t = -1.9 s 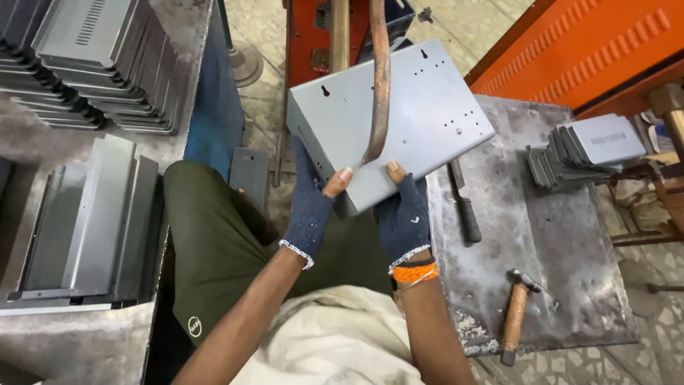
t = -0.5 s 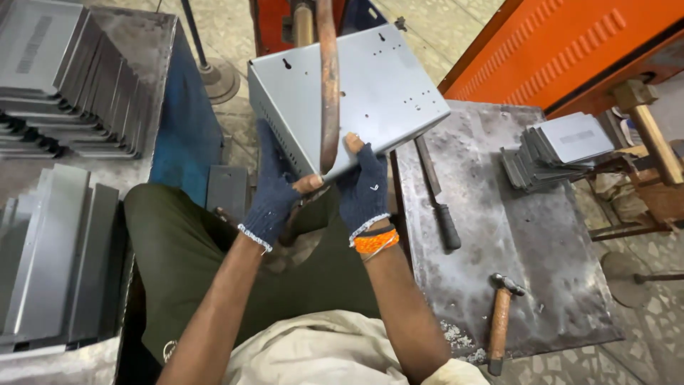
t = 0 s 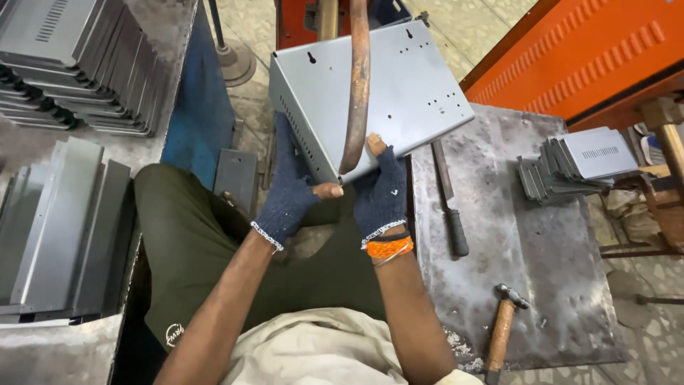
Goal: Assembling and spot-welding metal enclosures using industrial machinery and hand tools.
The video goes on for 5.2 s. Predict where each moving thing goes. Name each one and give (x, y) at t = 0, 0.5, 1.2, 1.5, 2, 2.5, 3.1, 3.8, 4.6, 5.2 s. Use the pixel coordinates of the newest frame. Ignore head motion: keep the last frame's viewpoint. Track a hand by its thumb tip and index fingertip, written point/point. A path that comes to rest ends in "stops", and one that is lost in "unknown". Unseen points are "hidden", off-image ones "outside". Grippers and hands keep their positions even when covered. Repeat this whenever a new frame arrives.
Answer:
gray metal enclosure: (367, 98) (370, 106) (375, 107) (376, 105) (376, 106) (385, 110) (376, 100) (375, 104) (392, 107) (392, 116)
left hand: (344, 197)/(288, 115) (345, 197)/(285, 110) (342, 184)/(286, 115) (342, 191)/(288, 117) (347, 196)/(288, 113) (343, 197)/(291, 108) (345, 188)/(285, 104) (343, 205)/(288, 108) (323, 138)/(308, 124) (309, 139)/(322, 107)
right hand: (373, 135)/(381, 139) (374, 144)/(375, 139) (373, 137)/(376, 134) (375, 140)/(380, 139) (376, 144)/(382, 147) (380, 145)/(388, 148) (378, 143)/(377, 143) (353, 179)/(369, 154) (401, 153)/(408, 144) (439, 153)/(437, 141)

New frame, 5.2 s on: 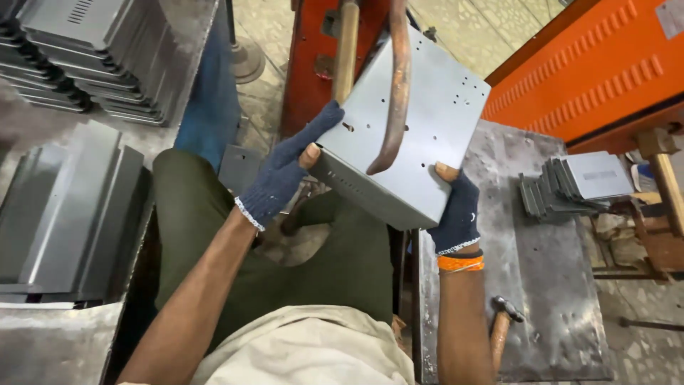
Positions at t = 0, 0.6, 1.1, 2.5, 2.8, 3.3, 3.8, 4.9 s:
gray metal enclosure: (404, 128) (407, 127) (411, 126) (406, 119) (404, 118) (404, 109) (399, 95) (378, 103)
left hand: (323, 145)/(337, 114) (330, 157)/(348, 144) (329, 169)/(350, 151) (332, 169)/(348, 154) (329, 170)/(344, 155) (344, 165)/(349, 143) (366, 176)/(343, 135) (327, 170)/(309, 128)
right hand: (445, 168)/(443, 156) (447, 169)/(444, 164) (461, 166)/(455, 160) (451, 163)/(447, 156) (448, 164)/(449, 155) (451, 149)/(445, 144) (453, 133)/(449, 125) (425, 141)/(425, 129)

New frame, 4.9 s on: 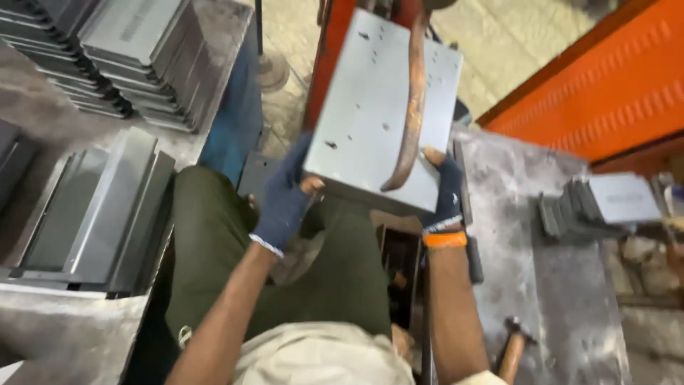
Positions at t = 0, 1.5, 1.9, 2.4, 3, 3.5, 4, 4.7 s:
gray metal enclosure: (383, 113) (388, 149) (369, 174) (358, 168) (357, 169) (356, 164) (355, 156) (398, 185)
wooden-handled ball-peen hammer: (511, 355) (511, 355) (511, 355) (511, 337) (354, 301) (385, 294) (409, 255) hidden
left hand: (331, 181)/(314, 140) (347, 185)/(324, 131) (352, 176)/(322, 156) (343, 184)/(310, 162) (349, 187)/(308, 174) (348, 182)/(308, 173) (340, 169)/(290, 152) (362, 168)/(355, 124)
right hand: (430, 151)/(431, 138) (393, 193)/(385, 189) (443, 223)/(460, 219) (512, 324)/(521, 333) (344, 267)/(352, 247) (434, 244)/(425, 249) (408, 229)/(419, 229) (389, 166)/(387, 166)

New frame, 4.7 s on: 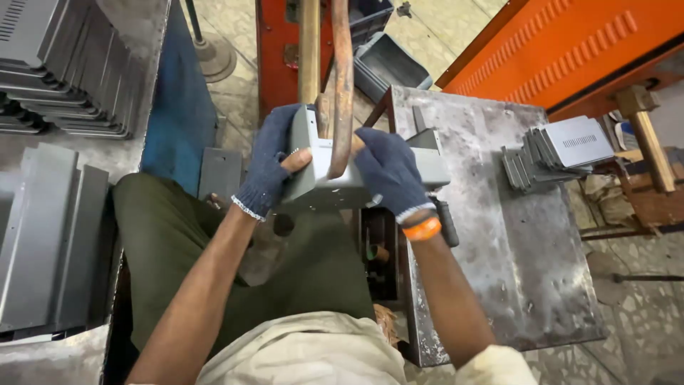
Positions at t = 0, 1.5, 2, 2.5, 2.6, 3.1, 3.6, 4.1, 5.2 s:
gray metal enclosure: (358, 163) (388, 146) (391, 133) (386, 130) (387, 131) (386, 135) (381, 197) (333, 208) (372, 213)
left hand: (316, 148)/(303, 103) (325, 188)/(306, 133) (329, 158)/(311, 107) (265, 113)/(310, 99) (280, 111)/(314, 103) (278, 122)/(318, 109) (264, 136)/(283, 104) (225, 179)/(228, 212) (291, 195)/(283, 223)
right hand: (347, 144)/(347, 145) (354, 139)/(369, 149) (363, 116)/(382, 131) (360, 119)/(371, 129) (363, 115)/(373, 126) (365, 123)/(372, 130) (345, 177)/(366, 200) (387, 184)/(388, 216) (435, 210)/(435, 212)

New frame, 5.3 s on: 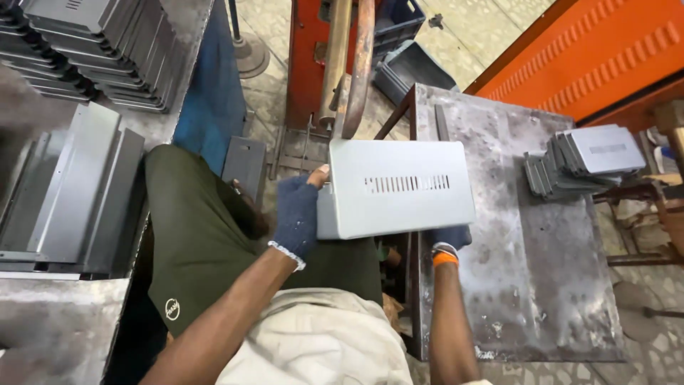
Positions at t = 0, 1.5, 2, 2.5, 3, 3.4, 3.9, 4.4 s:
gray metal enclosure: (395, 190) (326, 185) (245, 100) (247, 89) (250, 91) (254, 93) (255, 91) (252, 99)
wooden-handled ball-peen hammer: hidden (419, 216) (438, 234) stops
left hand: (325, 171)/(317, 193) (296, 163)/(296, 189) (308, 95)/(294, 105) (309, 87)/(300, 89) (312, 90)/(305, 81) (314, 90)/(303, 82) (316, 92)/(305, 77) (314, 93)/(305, 88)
right hand: (448, 213)/(449, 212) (418, 214)/(425, 201) (346, 181)/(362, 112) (347, 162)/(359, 119) (344, 164)/(361, 120) (342, 168)/(359, 121) (345, 161)/(358, 120) (345, 163)/(363, 115)

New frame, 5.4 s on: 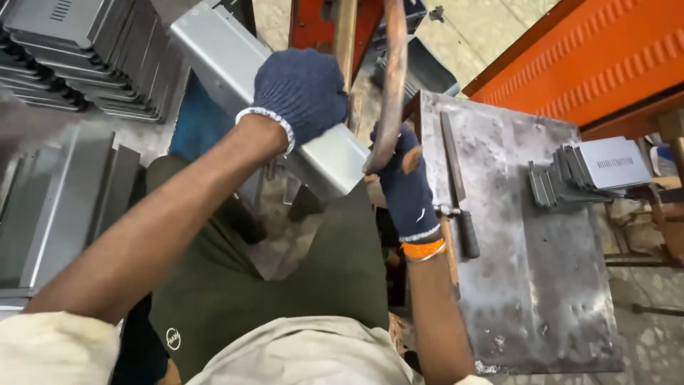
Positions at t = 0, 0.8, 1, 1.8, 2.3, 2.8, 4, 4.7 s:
gray metal enclosure: (271, 102) (278, 100) (281, 104) (361, 278) (567, 312) (578, 324) stops
flat metal file with black handle: (458, 187) (458, 187) (458, 187) (458, 187) (458, 187) (458, 187) (362, 175) (372, 159)
left hand: (337, 98)/(324, 99) (334, 109)/(325, 104) (341, 106)/(322, 102) (431, 284)/(397, 300) (577, 369)/(585, 345) (506, 317)/(506, 322) (362, 79)/(366, 75) (388, 56)/(385, 45)
right hand: (383, 152)/(383, 131) (395, 148)/(378, 139) (413, 165)/(384, 131) (503, 255)/(438, 250) (613, 367)/(597, 371) (512, 290)/(518, 285) (363, 246)/(349, 228) (377, 213)/(359, 232)

